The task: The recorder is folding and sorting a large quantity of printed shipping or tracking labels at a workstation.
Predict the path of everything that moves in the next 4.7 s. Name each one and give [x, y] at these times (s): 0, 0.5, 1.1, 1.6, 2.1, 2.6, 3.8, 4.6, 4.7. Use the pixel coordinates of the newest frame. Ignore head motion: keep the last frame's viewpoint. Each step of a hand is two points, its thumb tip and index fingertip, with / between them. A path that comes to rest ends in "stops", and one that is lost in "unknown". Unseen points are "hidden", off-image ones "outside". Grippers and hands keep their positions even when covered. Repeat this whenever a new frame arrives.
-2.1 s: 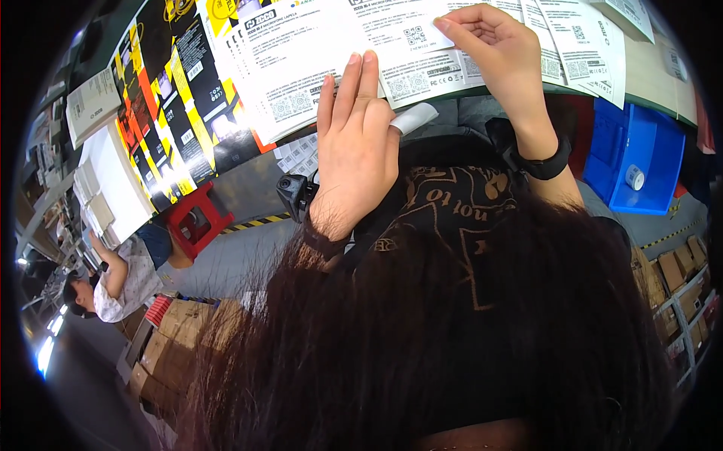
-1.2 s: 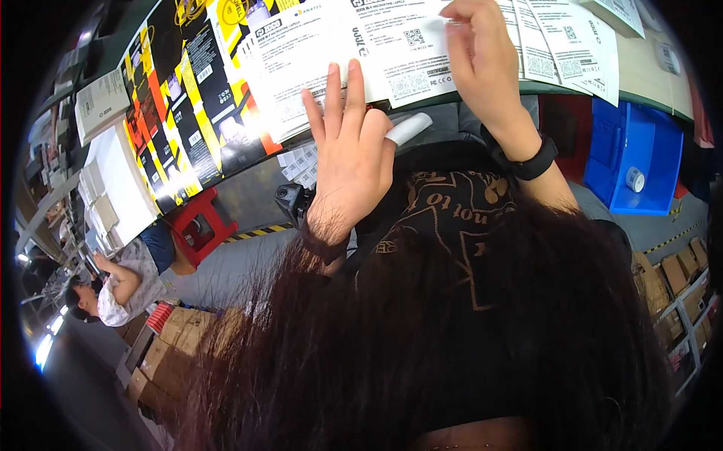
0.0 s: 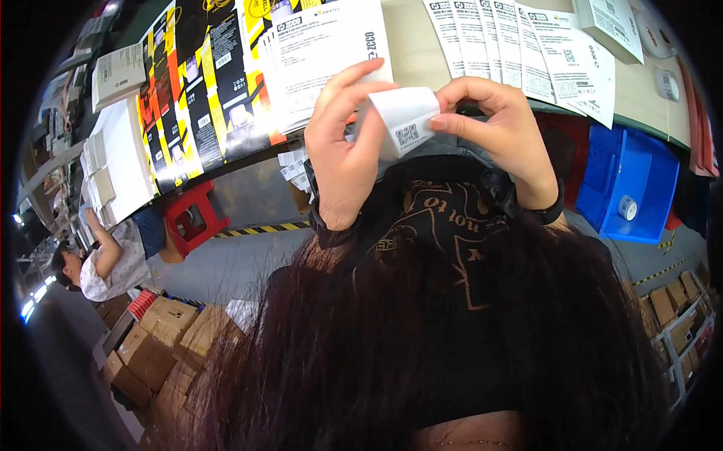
white QR sticker backing strip: [403, 118] [430, 131] [417, 109] [431, 125] [337, 120] [424, 118] [425, 124] [415, 121] [415, 122]
flat white printed carton: [330, 56] [330, 56] [330, 56] [330, 56] [335, 59] [423, 46] [434, 51] [472, 41] [480, 44]
flat white printed carton: hidden hidden hidden hidden hidden [366, 51] [403, 42] stops
flat white printed carton: hidden hidden hidden hidden hidden [321, 53] [331, 42] stops
flat white printed carton: hidden hidden hidden hidden hidden [286, 78] [297, 68] stops
QR code sticker: [416, 131] [429, 111] [454, 27] [454, 29] hidden hidden hidden hidden [453, 18]
QR code sticker: hidden [436, 143] [435, 115] [439, 109] [497, 55] [498, 53] [439, 43] hidden hidden
left hand: [382, 107]/[385, 88] [439, 123]/[423, 117] [431, 118]/[414, 99] [436, 122]/[423, 113] [328, 112]/[315, 115] [407, 116]/[394, 114] [406, 122]/[392, 125] [393, 123]/[386, 120] [392, 123]/[386, 122]
right hand: [434, 123]/[433, 112] [453, 104]/[453, 89] [453, 125]/[460, 45] [449, 111]/[468, 32] [557, 80]/[563, 10] [514, 53]/[543, 16] [448, 43]/outside [439, 81]/[428, 30] [465, 65]/[461, 19]

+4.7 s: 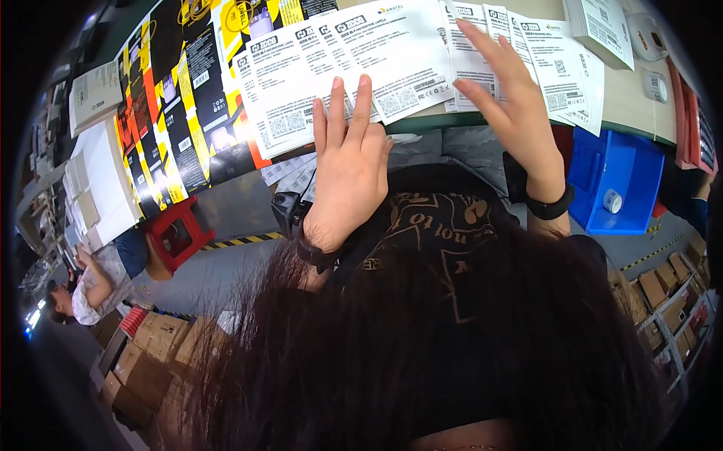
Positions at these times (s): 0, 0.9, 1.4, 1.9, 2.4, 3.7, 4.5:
white QR sticker backing strip: [404, 139] [407, 139] [407, 139] [396, 141] [391, 138] [388, 138] [387, 125]
flat white printed carton: [471, 56] [479, 69] hidden hidden hidden hidden hidden
flat white printed carton: [395, 61] [395, 61] [395, 61] [419, 59] [438, 56] stops
QR code sticker: [445, 32] [411, 54] [409, 55] hidden hidden hidden hidden
QR code sticker: hidden hidden hidden hidden [397, 141] [412, 28] hidden
QR code sticker: hidden hidden hidden hidden hidden [395, 126] [410, 53]
left hand: [381, 141]/[374, 140] [384, 142]/[376, 141] [386, 142]/[375, 141] [380, 144]/[370, 144] [380, 149]/[372, 150] [391, 134]/[389, 121] [368, 128]/[359, 129]
right hand: [456, 81]/[454, 33] [422, 41]/[422, 40] [423, 35]/[438, 13] [401, 88]/[381, 48] [424, 121]/[408, 103] [412, 135]/[424, 35] [442, 47]/outside

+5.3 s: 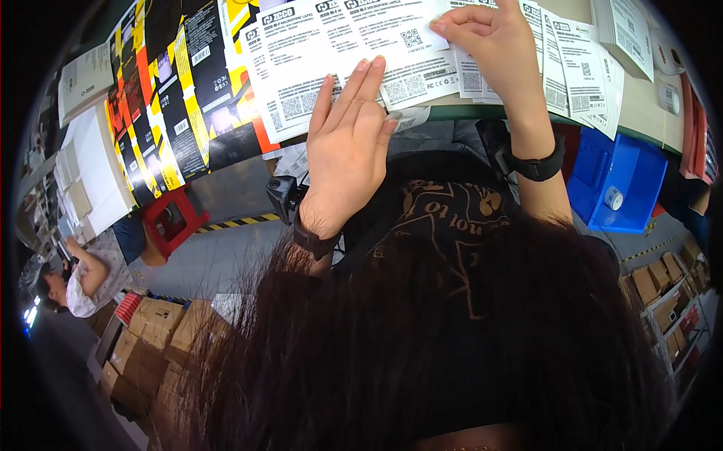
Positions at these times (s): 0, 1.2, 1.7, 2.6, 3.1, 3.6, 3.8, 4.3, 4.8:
white QR sticker backing strip: [409, 117] hidden [397, 123] [394, 121] [367, 126] [373, 131] [369, 129] [393, 139] [385, 112]
flat white printed carton: [404, 51] [433, 44] [449, 59] hidden hidden hidden hidden hidden hidden
flat white printed carton: [337, 38] [337, 38] [337, 38] [337, 38] [374, 53] [428, 39] [428, 39] [428, 39] hidden
QR code sticker: hidden hidden hidden hidden hidden hidden [384, 131] [387, 116] [401, 25]
QR code sticker: hidden hidden hidden hidden hidden hidden hidden [403, 143] [410, 105]
right hand: [433, 29]/outside [399, 104]/[402, 4] [419, 34]/[421, 29] [408, 38]/[422, 31] [344, 94]/[318, 33] [411, 100]/[404, 59] [407, 125]/[404, 111] [418, 104]/[415, 78] [426, 116]/[420, 43]

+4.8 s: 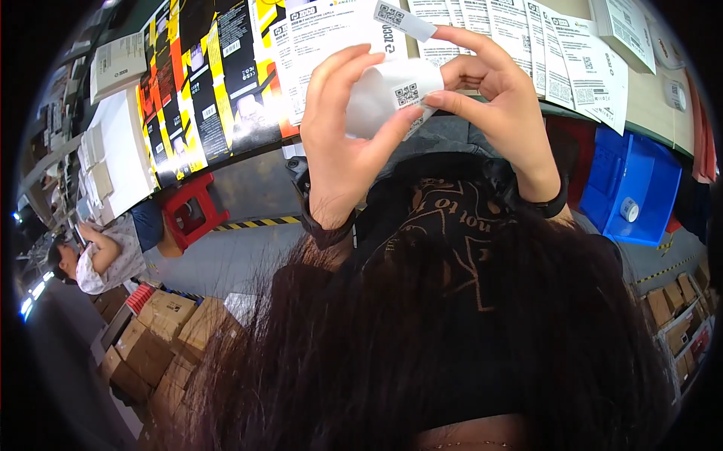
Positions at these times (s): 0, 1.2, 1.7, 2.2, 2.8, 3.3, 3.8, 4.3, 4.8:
white QR sticker backing strip: [392, 96] [363, 105] [414, 114] [416, 123] [418, 126] [421, 124] [414, 122] [417, 116] [401, 121]
flat white printed carton: [339, 39] [367, 47] [428, 47] [423, 53] [423, 53] [423, 53] [424, 48] [420, 44] [416, 37]
flat white printed carton: hidden hidden [358, 34] [358, 36] [358, 36] [358, 36] [355, 35] [355, 28] [374, 34]
stack of flat white cartons: [286, 70] [295, 47] [304, 68] [310, 64] stops
QR code sticker: [403, 20] hidden hidden hidden hidden hidden [510, 7] [438, 9] [355, 27]
QR code sticker: [416, 92] [482, 29] [495, 32] [431, 44] [427, 48] [429, 46] [418, 42] [419, 38] [430, 32]
left hand: [407, 96]/[390, 76] [338, 91]/[334, 91] [393, 109]/[386, 108] [398, 117]/[391, 116] [398, 120]/[392, 120] [398, 119]/[392, 120] [390, 116]/[387, 117] [399, 112]/[395, 110] [390, 114]/[387, 106]
right hand: [429, 100]/[421, 36] [503, 31]/[535, 4] [512, 31]/[533, 2] [444, 38]/outside [439, 40]/outside [459, 34]/outside [518, 45]/[526, 16] [451, 60]/[454, 5] [396, 110]/[370, 45]

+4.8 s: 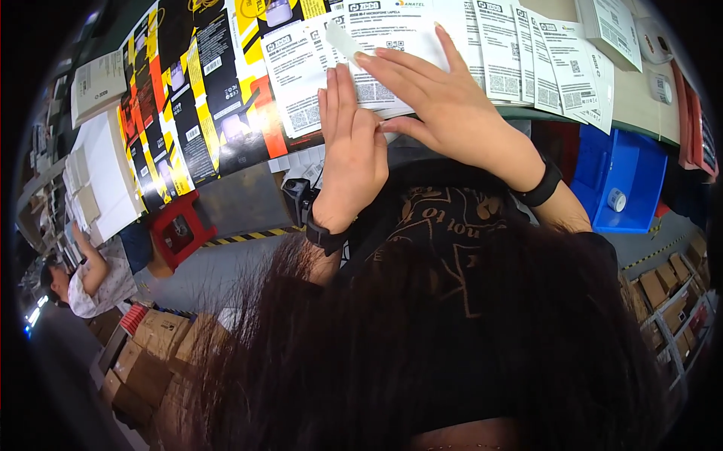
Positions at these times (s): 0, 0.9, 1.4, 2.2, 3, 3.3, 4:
flat white printed carton: [407, 51] [444, 47] [487, 33] [511, 37] stops
flat white printed carton: [363, 49] [403, 65] stops
QR code sticker: [342, 41] [375, 35] [393, 41] [420, 52] [416, 66] stops
QR code sticker: [419, 43] [443, 32] [468, 28] [508, 25] stops
left hand: [380, 129]/[376, 121] [369, 126]/[363, 124] [371, 127]/[366, 125] [377, 129]/[368, 131] [380, 131]/[369, 135] unknown
right hand: [386, 125]/[359, 61] [432, 94]/[388, 53] [422, 65]/outside [437, 48]/[439, 45] [434, 63]/[435, 62] [423, 63]/[433, 68] [418, 77]/[441, 34]

